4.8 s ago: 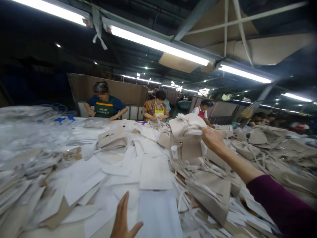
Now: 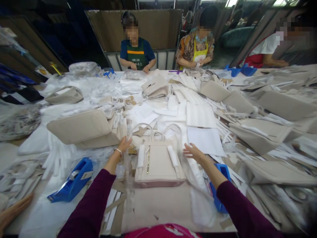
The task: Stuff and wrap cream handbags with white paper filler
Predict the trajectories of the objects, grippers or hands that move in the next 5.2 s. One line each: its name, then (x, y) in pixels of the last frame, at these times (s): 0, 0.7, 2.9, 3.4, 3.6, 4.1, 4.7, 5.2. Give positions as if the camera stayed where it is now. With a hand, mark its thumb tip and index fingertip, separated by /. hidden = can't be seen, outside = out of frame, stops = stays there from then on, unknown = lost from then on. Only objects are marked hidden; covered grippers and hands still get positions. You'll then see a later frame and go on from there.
cream handbag: (158, 163) (158, 164) hidden hidden hidden (161, 162) (160, 169) (159, 172)
white foam wrapping sheet: (200, 114) (200, 114) (200, 114) (198, 111) (198, 111) (179, 116) (161, 159) (160, 158)
right hand: (186, 144)/(189, 144) (174, 162)/(177, 150) (203, 128)/(202, 125) (200, 121)/(196, 120) (201, 121)/(199, 122) (199, 113)/(195, 109) (160, 174)/(157, 176) (163, 176)/(160, 176)

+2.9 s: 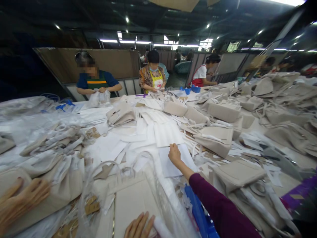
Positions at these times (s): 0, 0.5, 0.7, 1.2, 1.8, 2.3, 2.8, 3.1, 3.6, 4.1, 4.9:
cream handbag: hidden hidden hidden (128, 218) (124, 234) outside (130, 228) (133, 226) (128, 228) (128, 225) (131, 224)
white foam wrapping sheet: (167, 134) (165, 132) (164, 133) (140, 148) (122, 218) (121, 215) (126, 209) (126, 209) (121, 215) (121, 215) (125, 209)
right hand: (171, 151)/(169, 147) (168, 142)/(165, 142) (168, 143)/(167, 143) (156, 143)/(151, 139) outside outside (171, 235)/(153, 232) (156, 229)/(150, 222) (150, 222)/(151, 218) (151, 223)/(151, 212) (155, 189)/(153, 185)

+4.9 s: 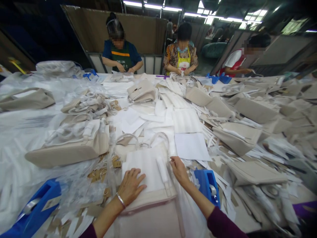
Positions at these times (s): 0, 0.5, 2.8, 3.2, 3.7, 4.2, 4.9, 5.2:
cream handbag: (148, 182) (147, 180) (147, 201) (138, 210) (157, 223) (171, 214) (169, 221) (170, 219)
left hand: (144, 185)/(146, 177) (142, 186)/(145, 180) (141, 152)/(148, 151) (165, 216)/(166, 205) (147, 188)/(148, 179) (157, 189)/(155, 176) (166, 193)/(153, 172) (164, 176)/(167, 166)
right hand: (172, 162)/(170, 159) (173, 142)/(173, 140) (154, 154)/(158, 159) (145, 142)/(146, 145) (167, 205)/(161, 210) (166, 190)/(165, 196) (170, 189)/(170, 192) (171, 189)/(170, 194)

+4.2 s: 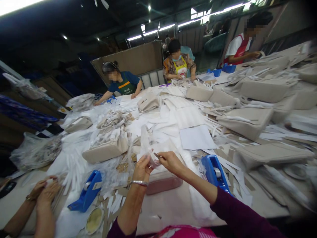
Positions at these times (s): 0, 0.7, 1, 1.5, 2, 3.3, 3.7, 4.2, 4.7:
cream handbag: (162, 173) (159, 173) (159, 172) (154, 166) (151, 161) (155, 160) (157, 162) (155, 163) (154, 163)
left hand: (151, 156)/(151, 151) (156, 157)/(150, 149) (153, 147)/(158, 144) (155, 138)/(160, 138) (151, 137)/(154, 135) unknown
right hand: (159, 159)/(159, 163) (157, 154)/(160, 158) (159, 156)/(160, 159) (160, 149)/(160, 153) (153, 146)/(152, 146) (156, 148)/(154, 148) (156, 149)/(154, 148) (157, 152)/(156, 150) (164, 149)/(161, 146)

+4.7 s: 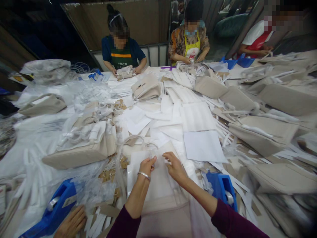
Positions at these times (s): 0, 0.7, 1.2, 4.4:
cream handbag: (155, 186) (156, 188) (152, 194) (153, 197)
left hand: (157, 156)/(156, 160) (158, 161)/(156, 161) (164, 178)/(162, 178) (165, 178)/(166, 178)
right hand: (169, 166)/(165, 160) (173, 185)/(176, 183) (169, 192)/(171, 189) (177, 172)/(178, 171)

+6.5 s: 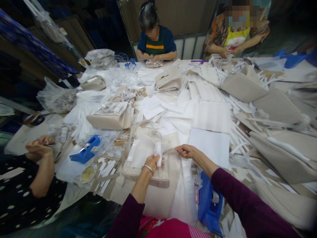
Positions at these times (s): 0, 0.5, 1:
right hand: (176, 151)/(180, 150) (174, 157)/(177, 156) (181, 156)/(181, 155)

